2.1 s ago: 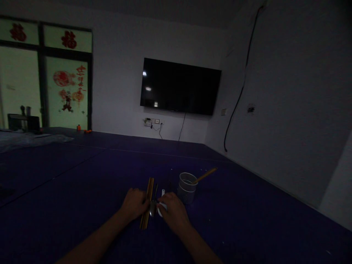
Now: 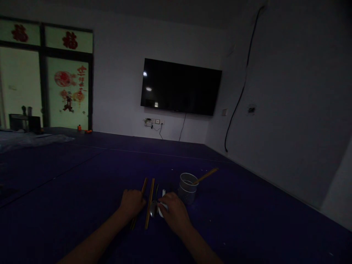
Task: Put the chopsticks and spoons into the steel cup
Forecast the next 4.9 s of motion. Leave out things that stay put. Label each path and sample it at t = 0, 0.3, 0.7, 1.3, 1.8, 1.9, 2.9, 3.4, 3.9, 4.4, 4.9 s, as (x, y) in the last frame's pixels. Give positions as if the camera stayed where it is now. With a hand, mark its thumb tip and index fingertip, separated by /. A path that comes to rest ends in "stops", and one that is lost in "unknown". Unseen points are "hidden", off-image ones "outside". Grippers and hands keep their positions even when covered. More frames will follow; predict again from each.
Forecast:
pair of wooden chopsticks: (140, 203) (140, 203) (140, 202) (142, 195) (170, 191) (175, 192) (203, 178) (196, 179) stops
left hand: (142, 199)/(139, 202) (143, 199)/(139, 202) (141, 198)/(139, 200) (145, 192)/(143, 194) (163, 204)/(162, 206) (163, 204)/(161, 205) (155, 192)/(153, 198) (154, 192)/(153, 199) stops
right hand: (160, 204)/(156, 203) (160, 204)/(156, 205) (160, 204)/(156, 205) (160, 200)/(157, 194) (168, 190)/(164, 200) (175, 188)/(171, 194) (201, 176)/(198, 181) (198, 178)/(196, 182) (196, 177)/(193, 182) stops

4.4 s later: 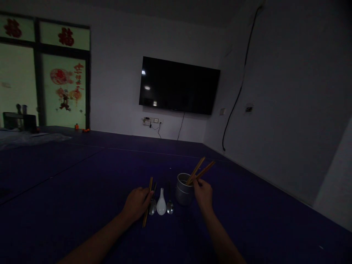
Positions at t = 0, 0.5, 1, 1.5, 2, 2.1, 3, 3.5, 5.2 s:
left hand: (153, 191)/(151, 199) (153, 191)/(150, 200) (152, 191)/(149, 200) (152, 192)/(148, 202) (152, 193)/(149, 201) (152, 194)/(149, 201) (152, 194)/(149, 203) (152, 194)/(149, 203) (149, 196)/(145, 203)

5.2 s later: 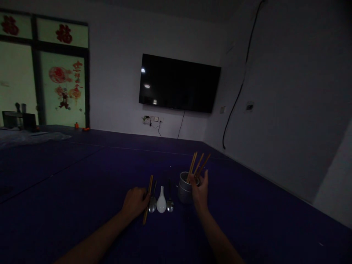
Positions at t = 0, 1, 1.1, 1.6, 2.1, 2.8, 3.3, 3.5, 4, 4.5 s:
pair of wooden chopsticks: (148, 200) (147, 200) (147, 200) (146, 200) (142, 199) (141, 198) (141, 197) (141, 197) (141, 195) (165, 190)
left hand: (149, 194)/(145, 201) (149, 194)/(145, 201) (149, 194)/(145, 201) (148, 195)/(143, 200) (145, 193)/(141, 198) (143, 194)/(140, 197) (142, 194)/(140, 197) (142, 194)/(140, 197) (142, 191)/(140, 196) (158, 196)/(155, 201)

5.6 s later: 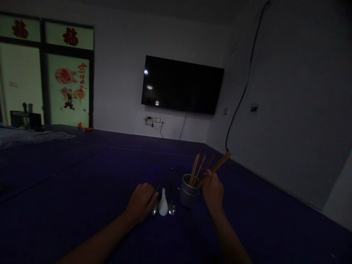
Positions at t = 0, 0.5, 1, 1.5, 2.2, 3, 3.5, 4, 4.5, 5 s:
pair of wooden chopsticks: (211, 172) (204, 176) (204, 177) (207, 176) (202, 177) stops
steel spoon: (156, 202) (156, 202) (156, 202) (156, 202) (156, 202) (156, 197) (156, 197) (154, 195) (154, 194) (155, 189)
left hand: (157, 194)/(156, 198) (157, 193)/(154, 199) (157, 193)/(155, 198) (157, 193)/(155, 199) (157, 192)/(154, 199) (153, 196)/(151, 202) (157, 202)/(155, 204) (157, 199)/(154, 202) (156, 196)/(153, 204) (156, 196)/(155, 203)
right hand: (208, 171)/(204, 176) (200, 175)/(199, 181) (202, 174)/(202, 177) (205, 173)/(203, 181) (201, 174)/(202, 177) (159, 205)/(153, 203) (163, 208)/(159, 199) (162, 209)/(158, 200) unknown

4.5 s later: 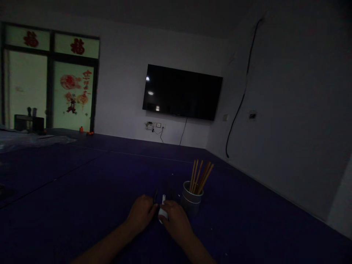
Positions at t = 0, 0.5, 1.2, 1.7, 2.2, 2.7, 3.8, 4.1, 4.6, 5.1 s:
steel spoon: (155, 201) (155, 195) (170, 198) (205, 193) (211, 188) (205, 188) (200, 185) hidden hidden hidden
left hand: (156, 204)/(152, 212) (156, 203)/(154, 211) (163, 215)/(160, 221) (158, 211)/(156, 217) stops

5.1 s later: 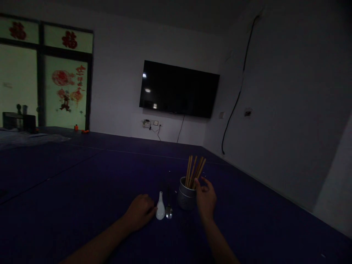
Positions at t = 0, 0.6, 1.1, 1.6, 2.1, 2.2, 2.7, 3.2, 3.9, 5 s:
white ceramic soup spoon: (160, 207) (160, 207) (160, 207) (161, 206) (161, 206) (161, 206) (159, 205) (156, 198) (150, 191) (158, 202)
left hand: (155, 208)/(152, 214) (155, 208)/(153, 213) (155, 208)/(153, 212) (155, 206)/(153, 211) (156, 206)/(153, 212) (157, 206)/(153, 212) (156, 204)/(153, 211) (156, 198)/(153, 208) (150, 191)/(150, 199) (154, 201)/(157, 197)
right hand: (196, 179)/(202, 179) (199, 180)/(206, 179) (160, 205)/(161, 203) (157, 213)/(162, 212) (157, 210)/(162, 215) (158, 210)/(163, 214) (158, 210)/(160, 211) (159, 206)/(157, 211) (158, 206)/(149, 202) (161, 201)/(154, 199)

